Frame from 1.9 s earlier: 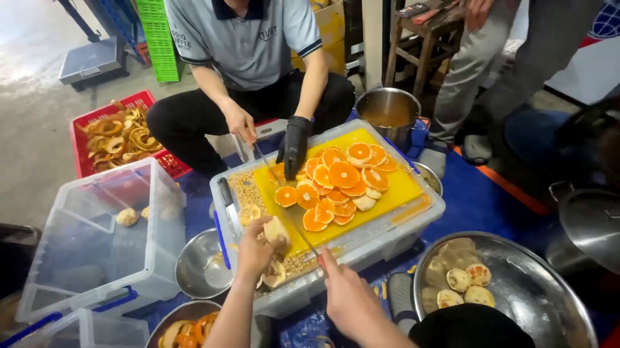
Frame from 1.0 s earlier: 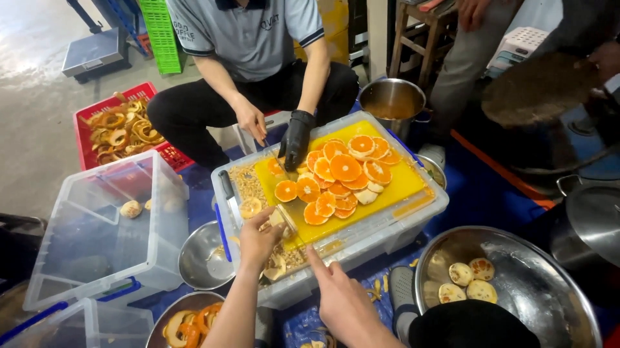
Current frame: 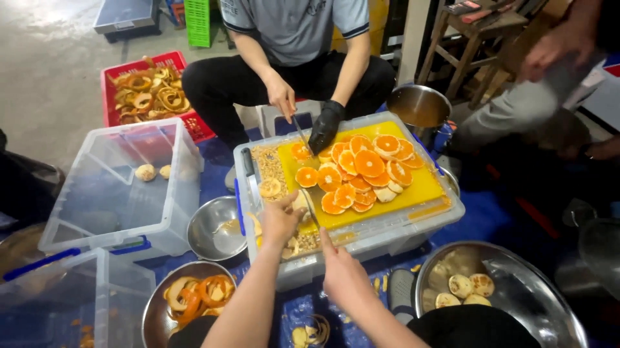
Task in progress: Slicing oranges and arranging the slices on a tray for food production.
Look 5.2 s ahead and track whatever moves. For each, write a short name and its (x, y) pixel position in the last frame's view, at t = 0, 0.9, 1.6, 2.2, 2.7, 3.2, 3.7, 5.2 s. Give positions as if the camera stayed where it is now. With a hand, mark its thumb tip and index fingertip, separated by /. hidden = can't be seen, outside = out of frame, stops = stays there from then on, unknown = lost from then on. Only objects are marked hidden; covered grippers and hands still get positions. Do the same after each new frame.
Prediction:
red-handled knife: (315, 220) (315, 233) (312, 226) (312, 225) (312, 226) (312, 224) (309, 220) (308, 218)
left hand: (305, 208)/(296, 191) (300, 211)/(292, 193) (295, 205)/(291, 192) (296, 204)/(290, 192) (297, 204)/(291, 193) (298, 204)/(292, 193) (298, 207)/(293, 194) (290, 208)/(286, 194)
right hand: (339, 279)/(324, 226) (333, 281)/(319, 236) (326, 270)/(321, 230) (331, 281)/(321, 233) (338, 293)/(322, 236) (330, 285)/(321, 232) (324, 271)/(316, 221) (320, 262)/(317, 223)

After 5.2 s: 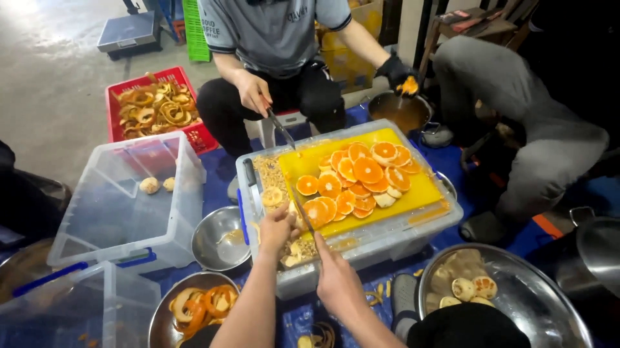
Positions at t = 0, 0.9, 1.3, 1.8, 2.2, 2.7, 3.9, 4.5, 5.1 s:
red-handled knife: (309, 225) (309, 232) (311, 231) (311, 232) (311, 231) (311, 231) (315, 231) (309, 234) (306, 242)
right hand: (323, 267)/(319, 229) (327, 279)/(317, 237) (331, 282)/(319, 237) (334, 286)/(319, 235) (332, 285)/(320, 236) (329, 288)/(318, 237) (315, 227)/(313, 260) (323, 293)/(315, 241) (320, 287)/(311, 242)

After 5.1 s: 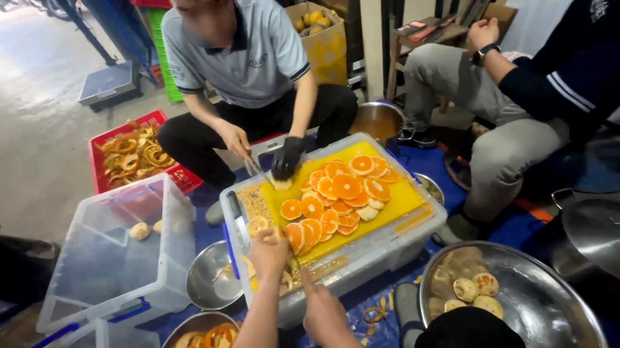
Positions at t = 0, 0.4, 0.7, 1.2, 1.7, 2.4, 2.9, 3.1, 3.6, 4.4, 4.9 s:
red-handled knife: (298, 267) (299, 232) (297, 212) (324, 222) (375, 180) (363, 212) (370, 215) (376, 201) (360, 196) (332, 236) (325, 248)
orange slice: hidden (252, 236) (248, 227) (276, 255) (314, 235) (331, 189) (331, 189) (331, 189) hidden hidden hidden
orange slice: hidden hidden hidden hidden hidden (297, 240) (298, 238) (299, 237) (282, 240) (283, 254) (274, 254)
left hand: (283, 238)/(276, 234) (254, 245)/(243, 223) (258, 236)/(242, 212) (271, 258)/(266, 237) (309, 238)/(303, 223) (303, 230)/(297, 214) (306, 259)/(300, 223) (306, 259)/(302, 223) (283, 242)/(281, 226) (278, 257)/(271, 243) (277, 256)/(274, 246)
right hand: (318, 312)/(304, 266) (315, 260)/(304, 238) (326, 237)/(316, 215) (348, 237)/(337, 218) (382, 198)/(388, 184) (389, 225)/(382, 211) (392, 231)/(384, 217) (398, 219)/(392, 204) (380, 217)/(375, 201) (363, 241)/(346, 229) (350, 253)/(335, 241)

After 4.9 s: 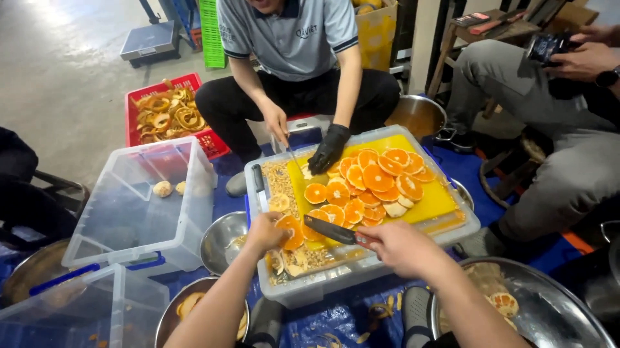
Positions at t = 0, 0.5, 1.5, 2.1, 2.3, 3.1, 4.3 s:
red-handled knife: (345, 235) (334, 241) (344, 249) (345, 220) (343, 227) stops
orange slice: (289, 232) (290, 228) (291, 214) (288, 219) (290, 219) (286, 218) (292, 210)
left hand: (291, 234)/(290, 225) (291, 230)/(291, 220) (288, 215)/(284, 204) (283, 219)/(281, 207) (285, 218)/(284, 209) (277, 213)/(279, 213) (282, 214)/(284, 201)
right hand: (371, 245)/(356, 230) (354, 256)/(342, 242) (368, 257)/(354, 247) (375, 240)/(363, 223) (371, 243)/(359, 226) (373, 240)/(358, 226) (375, 239)/(357, 223)

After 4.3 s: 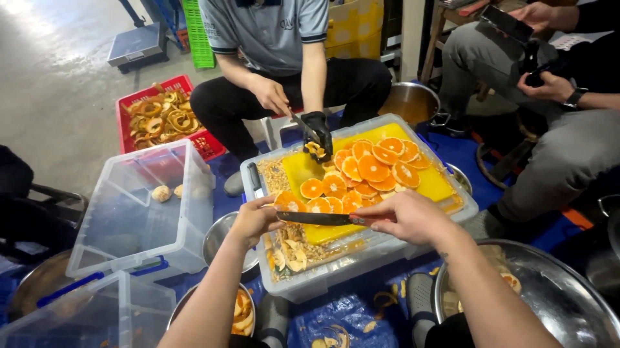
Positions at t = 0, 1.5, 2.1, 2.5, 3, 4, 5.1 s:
red-handled knife: (337, 219) (367, 206) (372, 207) (367, 210) (354, 220) (362, 220) (404, 196)
orange slice: (289, 206) (371, 168) stops
orange slice: (319, 208) (312, 213) (305, 220) (289, 208) (283, 208) (277, 221) (288, 213)
left hand: (280, 211)/(281, 197) (298, 212)/(307, 202) (304, 217)/(299, 214) (284, 203)/(283, 200) (279, 201)/(281, 198) (277, 216)/(272, 207) (283, 201)/(287, 197)
right hand: (372, 229)/(354, 214) (399, 221)/(384, 203) (407, 219)/(389, 205) (402, 221)/(382, 205) (391, 228)/(370, 214) (397, 229)/(378, 214) (426, 206)/(416, 200)

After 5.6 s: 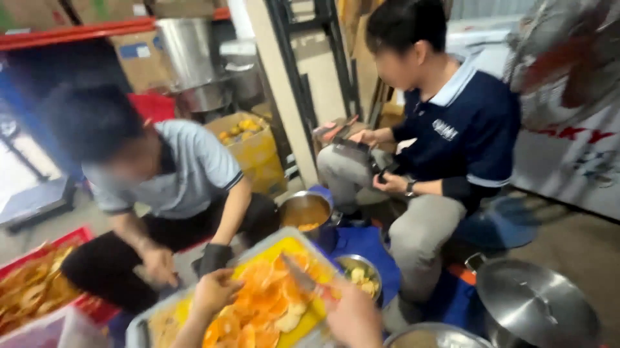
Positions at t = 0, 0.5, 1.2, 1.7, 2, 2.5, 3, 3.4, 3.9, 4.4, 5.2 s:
red-handled knife: (310, 283) (305, 288) (258, 330) outside outside outside outside outside outside outside (249, 345)
orange slice: (248, 286) (265, 294) (265, 294) (265, 294) (265, 294) (265, 294) (265, 294) (265, 294) (265, 294) (265, 294) hidden
left hand: (244, 282)/(236, 284) outside outside outside outside outside outside outside outside outside outside
right hand: (321, 292)/(320, 288) (316, 297)/(315, 290) outside/(279, 325) outside/(261, 344) outside/(252, 338) outside/(242, 344) outside/(252, 341) outside/(252, 341) outside/(264, 342) outside outside/(270, 333)

